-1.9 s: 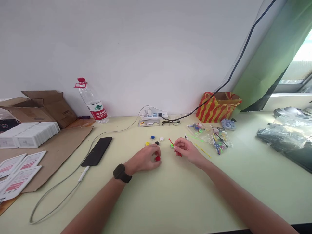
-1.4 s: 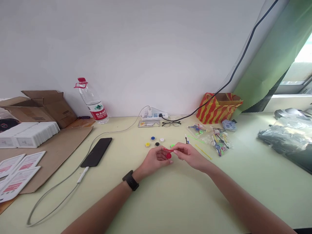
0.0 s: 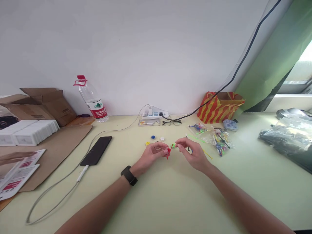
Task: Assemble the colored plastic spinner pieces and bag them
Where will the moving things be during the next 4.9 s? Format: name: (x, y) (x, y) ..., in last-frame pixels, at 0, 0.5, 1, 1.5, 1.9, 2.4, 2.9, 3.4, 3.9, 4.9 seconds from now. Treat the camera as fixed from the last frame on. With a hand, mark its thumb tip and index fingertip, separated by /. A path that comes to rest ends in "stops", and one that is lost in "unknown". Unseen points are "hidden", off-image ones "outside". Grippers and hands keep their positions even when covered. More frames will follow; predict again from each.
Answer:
right hand: (178, 146)/(175, 145) (183, 140)/(179, 142) (173, 153)/(173, 151) (177, 149)/(175, 148) (180, 145)/(175, 144) (174, 149)/(175, 147) (173, 154)/(173, 149) (178, 150)/(175, 142) (175, 148)/(175, 145) (174, 154)/(175, 149)

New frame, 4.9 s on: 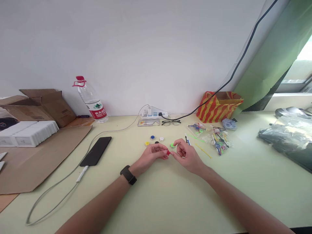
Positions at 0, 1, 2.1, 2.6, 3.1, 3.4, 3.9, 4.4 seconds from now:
red round spinner base: (168, 153) (167, 150) (170, 153) (180, 148) (179, 148) (178, 147) stops
red spinner arrow: (170, 153) (168, 150) (171, 155) (182, 147) (168, 153) (168, 150) (174, 146) (176, 147)
green round spinner base: (172, 146) (172, 146) (172, 146) (172, 146) (172, 146) (172, 146) (169, 150) (166, 155)
right hand: (173, 154)/(174, 148) (178, 143)/(173, 141) (171, 154)/(170, 149) (179, 147)/(178, 145) (173, 155)/(169, 157) (173, 152)/(169, 152) (179, 144)/(176, 140) (178, 151)/(173, 148)

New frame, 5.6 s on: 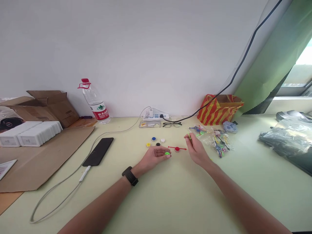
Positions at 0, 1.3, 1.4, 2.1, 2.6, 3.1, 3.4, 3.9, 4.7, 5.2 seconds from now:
green spinner arrow: (190, 138) (167, 151) (166, 155) (169, 155) (166, 157) (166, 154) (167, 150) (169, 152) stops
left hand: (172, 157)/(171, 152) (173, 159)/(174, 152) (173, 158)/(176, 152) (173, 158)/(174, 155) (168, 154)/(169, 156) (167, 151)/(168, 150) (166, 149)/(167, 148) (168, 151)/(168, 151) stops
right hand: (187, 139)/(185, 140) (175, 152)/(170, 151) (174, 154)/(168, 151) (175, 158)/(170, 154) (174, 154)/(172, 150) (177, 150)/(174, 145) (180, 145)/(176, 141) (172, 154)/(173, 151) (177, 151)/(174, 145) (178, 146)/(178, 144)

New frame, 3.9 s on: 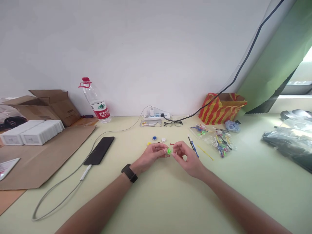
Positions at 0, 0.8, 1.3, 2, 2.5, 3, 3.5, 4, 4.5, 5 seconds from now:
left hand: (168, 151)/(169, 151) (168, 151)/(169, 151) (169, 152)/(169, 151) (169, 153)/(170, 151) (168, 150)/(169, 150) (167, 150)/(169, 149) (167, 150)/(168, 148) (169, 153)/(170, 151) (170, 153)/(173, 152) (173, 158)/(173, 153)
right hand: (173, 154)/(174, 151) (178, 151)/(175, 145) (178, 146)/(179, 143) (172, 158)/(172, 151) (177, 152)/(173, 147) (178, 150)/(174, 143) (180, 145)/(175, 146) (173, 155)/(175, 150) (173, 158)/(171, 152) (173, 154)/(171, 149)

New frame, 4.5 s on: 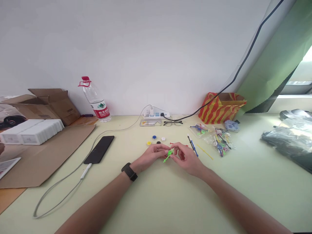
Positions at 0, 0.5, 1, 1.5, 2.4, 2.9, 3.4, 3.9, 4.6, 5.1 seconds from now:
green round spinner base: (170, 153) (168, 153) (171, 156) (170, 156) (170, 159) (171, 160) (170, 160) (171, 160) (172, 161) (176, 154)
green spinner arrow: (169, 155) (172, 150) (169, 156) (171, 155) (171, 158) (171, 160) (168, 160) (168, 160) (170, 161) (175, 153)
black round spinner base: (158, 142) (158, 142) (158, 142) (158, 142) (158, 142) (158, 142) (159, 144) (157, 147) (159, 150) (166, 162)
left hand: (170, 153)/(172, 151) (172, 157)/(173, 152) (173, 158)/(174, 155) (172, 158)/(172, 156) (172, 161)/(171, 156) (154, 149)/(157, 142) (156, 151)/(161, 143) (156, 151)/(161, 147) (159, 152)/(163, 150) (167, 164)/(171, 162)
right hand: (173, 157)/(171, 151) (173, 153)/(171, 148) (173, 154)/(174, 156) (172, 157)/(172, 157) (173, 160)/(172, 157) (172, 165)/(171, 157) (168, 182)/(167, 178) (170, 175)/(164, 170) (173, 161)/(169, 158) (190, 146)/(188, 144)

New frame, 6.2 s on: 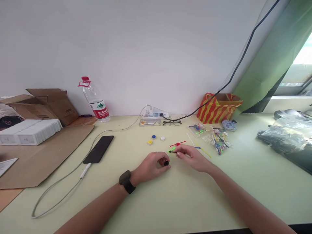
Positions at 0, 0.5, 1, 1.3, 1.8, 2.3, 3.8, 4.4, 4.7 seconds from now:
black round spinner base: (166, 163) (166, 160) (166, 155) (166, 156) (168, 155) stops
black spinner arrow: (175, 152) (174, 149) (174, 146) (174, 148) (170, 157) stops
left hand: (169, 167)/(169, 165) (171, 164)/(170, 162) (170, 160)/(170, 155) (170, 160)/(170, 153) (172, 160)/(174, 155) (172, 160)/(172, 155) (167, 156)/(168, 152) stops
right hand: (179, 152)/(175, 152) (176, 151)/(172, 149) (179, 147)/(175, 148) (178, 149)/(174, 150) (173, 157)/(170, 154) (173, 158)/(173, 160) (178, 155)/(172, 150) (182, 146)/(181, 149) (175, 154)/(177, 153)

